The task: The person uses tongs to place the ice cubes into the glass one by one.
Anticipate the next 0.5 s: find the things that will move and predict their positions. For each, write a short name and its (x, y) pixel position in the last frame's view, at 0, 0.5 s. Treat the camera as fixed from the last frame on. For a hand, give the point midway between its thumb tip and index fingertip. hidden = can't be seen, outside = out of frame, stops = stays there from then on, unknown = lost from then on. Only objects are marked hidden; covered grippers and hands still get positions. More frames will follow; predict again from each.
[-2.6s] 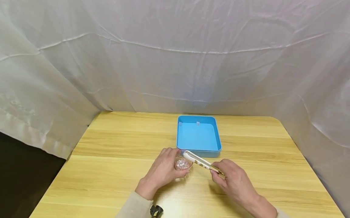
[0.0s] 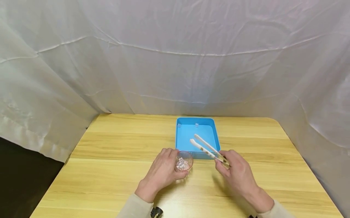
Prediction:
white and gold tongs: (209, 150) (209, 131)
right hand: (219, 157) (218, 138)

